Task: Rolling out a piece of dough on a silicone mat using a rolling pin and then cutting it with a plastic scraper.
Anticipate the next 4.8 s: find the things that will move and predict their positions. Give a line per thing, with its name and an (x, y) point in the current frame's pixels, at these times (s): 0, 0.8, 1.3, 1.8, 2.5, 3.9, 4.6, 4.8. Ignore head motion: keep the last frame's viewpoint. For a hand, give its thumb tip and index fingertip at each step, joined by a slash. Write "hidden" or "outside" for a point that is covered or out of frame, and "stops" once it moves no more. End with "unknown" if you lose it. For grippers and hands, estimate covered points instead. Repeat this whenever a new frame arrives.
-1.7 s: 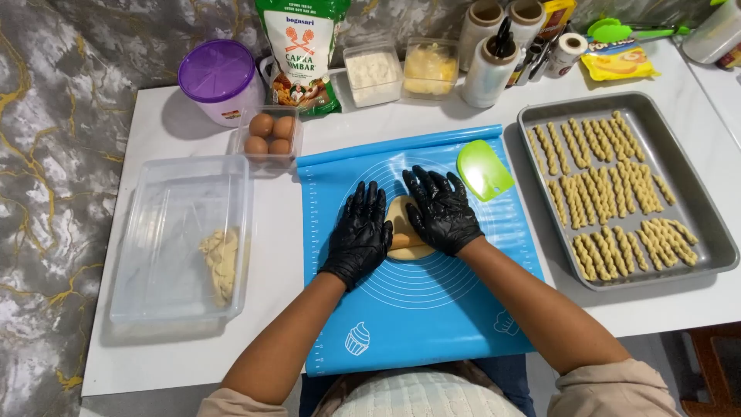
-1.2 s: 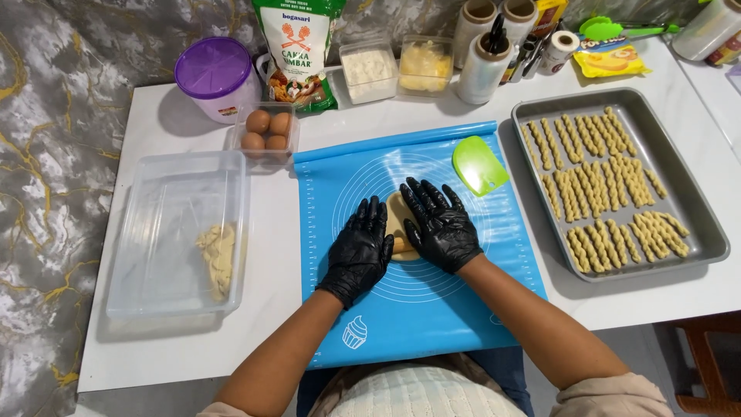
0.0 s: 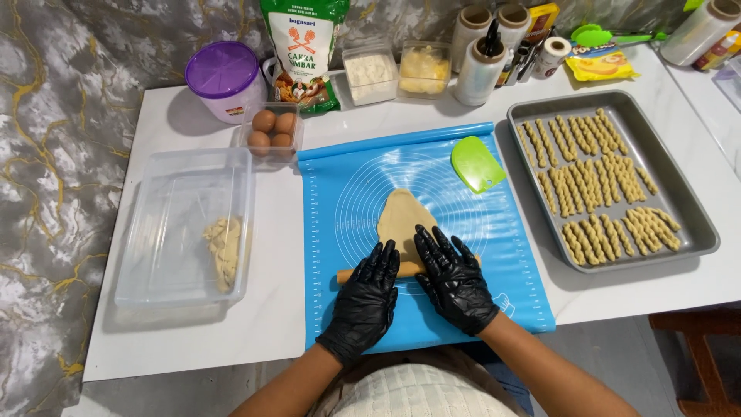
wooden rolling pin: (406, 270) (407, 253) (403, 237) (398, 222) (402, 212) (400, 193) (398, 183) (397, 181)
left hand: (390, 287)/(396, 254) (390, 258)/(391, 222) (394, 219)/(382, 184) (385, 188)/(377, 156) (382, 172)/(376, 140) (381, 161)/(377, 130) (372, 142)/(366, 113) (372, 141)/(365, 110)
right hand: (420, 273)/(416, 239) (437, 240)/(434, 211) (413, 215)/(408, 184) (407, 188)/(403, 159) (406, 169)/(402, 143) (409, 163)/(402, 136) (406, 141)/(403, 113) (408, 141)/(402, 113)

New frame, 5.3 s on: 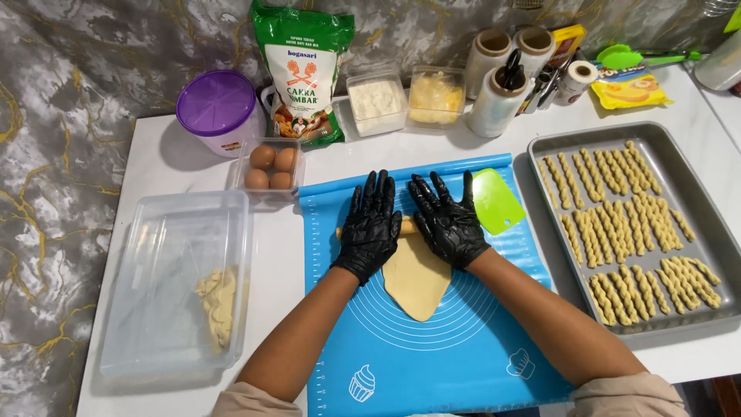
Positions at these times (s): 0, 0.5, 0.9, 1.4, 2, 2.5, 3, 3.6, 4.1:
wooden rolling pin: (405, 227) (404, 212) (403, 203) (406, 208) (408, 229) (411, 238) (406, 242) (406, 256) (409, 269)
left hand: (398, 213)/(392, 177) (397, 184)/(387, 152) (390, 168)/(380, 136) (393, 179)/(383, 146) (400, 223)/(393, 188) (384, 203)/(375, 169) (389, 211)/(382, 177) (392, 236)/(384, 203) (397, 259)/(387, 224)
right hand: (418, 217)/(410, 186) (410, 190)/(399, 162) (403, 175)/(397, 144) (405, 185)/(398, 152) (416, 227)/(411, 190) (427, 198)/(424, 165) (413, 208)/(405, 177) (416, 236)/(408, 201) (420, 259)/(414, 222)

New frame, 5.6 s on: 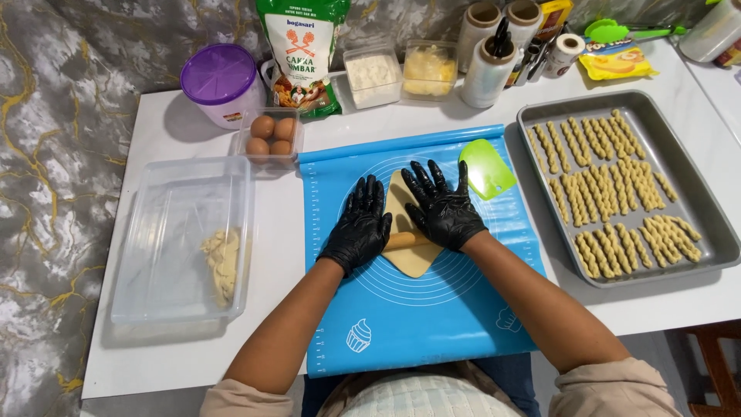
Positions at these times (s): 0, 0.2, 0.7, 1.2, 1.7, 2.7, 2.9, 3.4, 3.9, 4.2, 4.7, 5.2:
wooden rolling pin: (403, 240) (404, 243) (404, 250) (406, 253) (409, 253) (412, 270) (412, 274) (414, 289) (416, 311) (423, 320) (418, 241) (420, 220)
left hand: (390, 215)/(380, 183) (391, 220)/(381, 189) (391, 233)/(383, 199) (393, 239)/(382, 203) (384, 222)/(374, 189) (390, 249)/(384, 211) (392, 258)/(386, 219) (400, 286)/(393, 248) (396, 318)/(399, 281) (377, 328)/(410, 312) (393, 243)/(405, 220) (408, 218)/(406, 180)
right hand: (409, 209)/(403, 175) (411, 215)/(404, 179) (413, 226)/(404, 191) (414, 231)/(407, 193) (421, 210)/(414, 175) (426, 239)/(416, 202) (428, 246)/(417, 208) (434, 272)/(423, 235) (438, 310)/(431, 271) (450, 323)/(434, 301) (442, 254)/(436, 229) (424, 225)/(422, 193)

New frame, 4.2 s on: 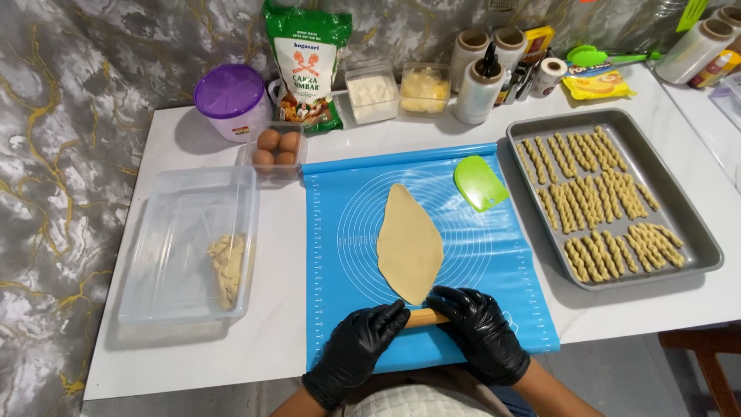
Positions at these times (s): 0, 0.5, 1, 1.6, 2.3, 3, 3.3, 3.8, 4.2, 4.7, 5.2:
wooden rolling pin: (419, 317) (415, 244) (416, 225) (420, 205) (425, 194) (425, 196) (420, 203) (420, 212) (411, 212) (411, 225) (410, 231)
left hand: (375, 327)/(407, 309) (390, 247)/(402, 225) (405, 222)/(402, 187) (415, 178)/(414, 148) (421, 156)/(418, 126) (416, 160)/(414, 130) (411, 177)/(410, 146) (398, 177)/(396, 147) (399, 177)/(396, 149) (389, 200)/(387, 171) (386, 209)/(386, 183)
right hand: (445, 320)/(430, 298) (437, 257)/(431, 232) (419, 229)/(417, 198) (426, 194)/(425, 166) (429, 176)/(432, 147) (427, 180)/(429, 150) (420, 197)/(421, 165) (429, 182)/(432, 150) (414, 196)/(411, 166) (404, 219)/(401, 188) (413, 204)/(411, 172)

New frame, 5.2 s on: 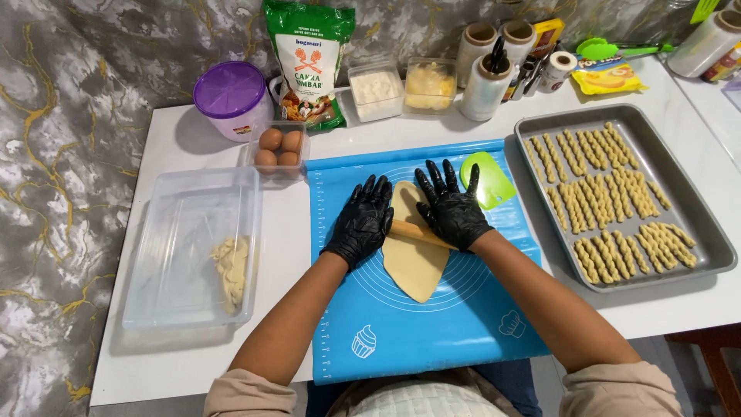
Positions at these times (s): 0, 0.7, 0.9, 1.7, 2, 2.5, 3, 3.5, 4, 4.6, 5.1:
wooden rolling pin: (417, 233) (405, 241) (404, 244) (408, 242) (406, 245) (403, 253) (402, 260) (406, 264) (404, 269) (401, 277) (401, 285)
left hand: (392, 211)/(392, 184) (385, 232)/(386, 204) (382, 239)/(387, 214) (400, 195)/(397, 168) (397, 204)/(391, 175) (390, 218)/(388, 188) (387, 229)/(387, 198) (385, 232)/(387, 200) (383, 241)/(384, 210) (382, 256)/(383, 224) (378, 273)/(378, 240)
right hand: (420, 206)/(418, 173) (408, 236)/(398, 204) (406, 242)/(396, 209) (412, 226)/(404, 190) (415, 232)/(407, 191) (410, 243)/(401, 205) (402, 254)/(397, 216) (415, 244)/(407, 206) (413, 253)/(404, 218) (407, 270)/(398, 234) (400, 286)/(389, 252)

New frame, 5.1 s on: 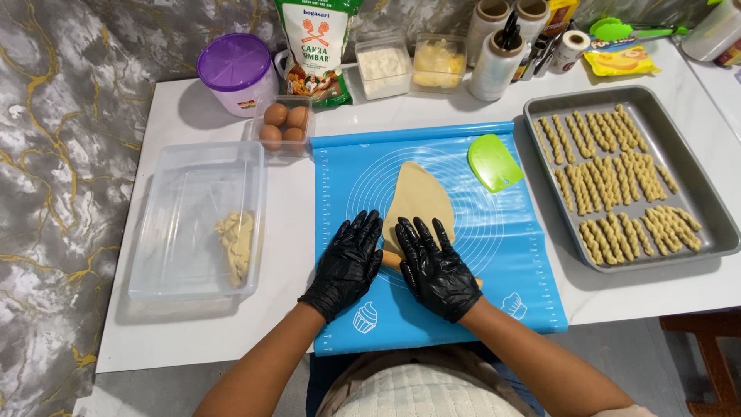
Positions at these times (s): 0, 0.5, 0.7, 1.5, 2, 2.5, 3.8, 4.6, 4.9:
wooden rolling pin: (405, 264) (406, 277) (405, 286) (421, 277) (424, 271) (421, 249) (420, 223) (411, 202) (409, 195)
left hand: (382, 252)/(383, 219) (376, 277)/(378, 244) (366, 290)/(372, 257) (363, 284)/(392, 267) (411, 278)/(404, 239) (413, 246)/(400, 202) (408, 218)/(397, 182) (391, 177)/(381, 145) (381, 162)/(376, 132)
right hand: (404, 266)/(394, 231) (400, 291)/(389, 254) (398, 306)/(386, 269) (479, 276)/(449, 259) (451, 259)/(447, 227) (431, 230)/(429, 196) (436, 205)/(431, 173) (417, 165)/(412, 136) (416, 151)/(411, 121)

